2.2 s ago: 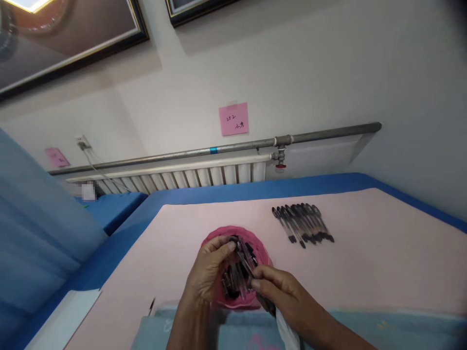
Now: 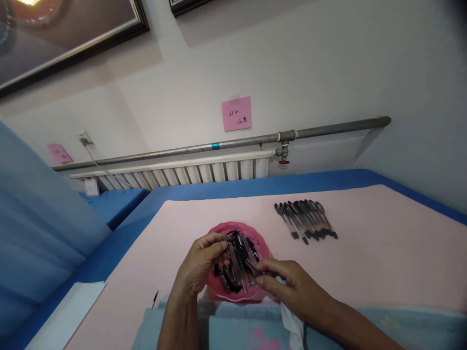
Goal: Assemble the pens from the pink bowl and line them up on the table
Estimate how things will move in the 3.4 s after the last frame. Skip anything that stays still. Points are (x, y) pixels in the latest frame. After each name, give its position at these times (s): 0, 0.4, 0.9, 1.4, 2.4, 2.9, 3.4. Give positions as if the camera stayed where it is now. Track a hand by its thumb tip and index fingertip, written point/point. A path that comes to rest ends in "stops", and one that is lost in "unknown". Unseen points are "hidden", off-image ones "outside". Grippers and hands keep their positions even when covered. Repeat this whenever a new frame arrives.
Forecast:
white tissue: (293, 328) (286, 328) (292, 329) (285, 329) (286, 323) stops
left hand: (231, 243)/(231, 239) (233, 243)/(231, 237) (233, 244)/(229, 237) (234, 244)/(231, 238) (241, 236)/(237, 243) stops

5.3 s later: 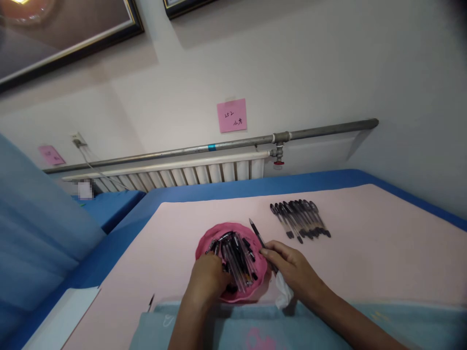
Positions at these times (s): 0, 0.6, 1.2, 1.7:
clear pen with black grip: (265, 249) (253, 271) (252, 267) (285, 229)
white tissue: (283, 292) (281, 320) (278, 319) (299, 263)
black pen cap: hidden (213, 232) (231, 245) (274, 209)
left hand: (227, 277)/(222, 270) (218, 230)/(215, 235) (239, 241)/(235, 243) (238, 241)/(239, 243)
right hand: (262, 249)/(264, 259) (250, 276)/(248, 288) (252, 274)/(250, 277) (286, 232)/(283, 233)

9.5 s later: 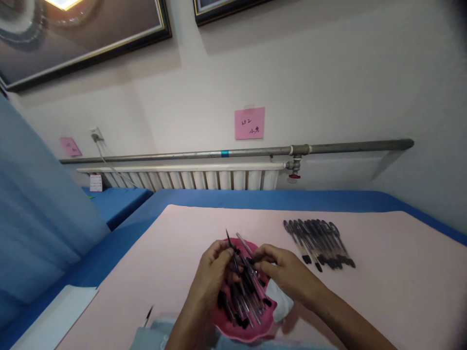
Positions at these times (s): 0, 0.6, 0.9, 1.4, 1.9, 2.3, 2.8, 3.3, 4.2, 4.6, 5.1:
white tissue: (279, 300) (276, 315) (276, 316) (273, 317) (274, 316) (273, 316) (271, 308) (287, 278) (279, 290) (279, 288) (287, 281)
clear pen barrel: (251, 254) (241, 261) (241, 261) (242, 261) (243, 262) (242, 261) (247, 261) (271, 247) (261, 253) (261, 254) (267, 246)
thin pen refill: (233, 252) (202, 234) (201, 234) (201, 235) (202, 235) (202, 235) hidden hidden hidden hidden hidden
left hand: (234, 248)/(235, 247) (203, 231)/(198, 230) (201, 231)/(196, 231) (201, 230)/(196, 230) (201, 231)/(196, 230) (202, 231)/(196, 231) (227, 241)/(230, 243) (231, 255)/(235, 256) (243, 284)/(250, 288) (244, 310)/(253, 312) (248, 285)/(252, 285)
right hand: (257, 264)/(254, 263) (255, 274)/(248, 277) (255, 276)/(247, 280) (255, 274)/(247, 278) (254, 273)/(246, 276) (255, 271)/(248, 277) (253, 269)/(248, 270) (269, 250)/(268, 248) (260, 261)/(260, 258) (260, 260)/(259, 258) (264, 253)/(269, 251)

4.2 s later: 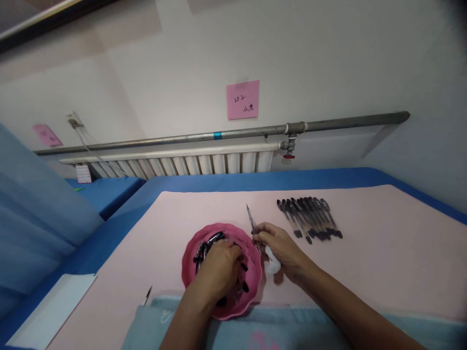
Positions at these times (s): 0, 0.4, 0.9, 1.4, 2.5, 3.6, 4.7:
white tissue: (272, 262) (272, 261) (280, 254) (282, 269) (270, 263) (268, 265) (272, 260)
clear pen barrel: (255, 231) (256, 232) (261, 224) stops
small black end plug: hidden hidden (246, 256) (245, 251) (242, 242) (243, 244) (247, 241)
left hand: (239, 260)/(245, 264) (240, 283)/(248, 283) (243, 261)/(247, 261) (250, 257)/(244, 252) (241, 236)/(240, 239) (243, 236)/(243, 251) (250, 238)/(248, 252)
right hand: (255, 238)/(255, 236) (255, 238)/(254, 236) (258, 231)/(263, 229) (254, 230)/(256, 227) (252, 227)/(257, 229) stops

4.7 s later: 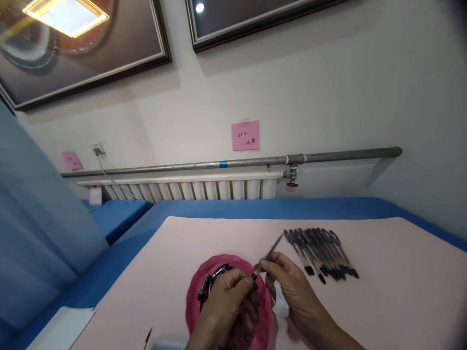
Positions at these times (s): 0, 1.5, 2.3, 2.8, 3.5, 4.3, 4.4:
white tissue: (280, 301) (274, 313) (274, 311) (275, 311) (271, 338) stops
clear pen barrel: (268, 257) (258, 272) (258, 273) (258, 272) (245, 289) stops
left hand: (256, 274)/(254, 289) (229, 284)/(229, 278) (237, 283)/(242, 278) (242, 283)/(250, 285) (218, 251)/(215, 248) (222, 253)/(219, 250) (224, 254)/(220, 250)
right hand: (258, 260)/(264, 264) (256, 277)/(260, 281) (256, 276)/(259, 279) (257, 277)/(259, 278) (245, 294)/(243, 302) stops

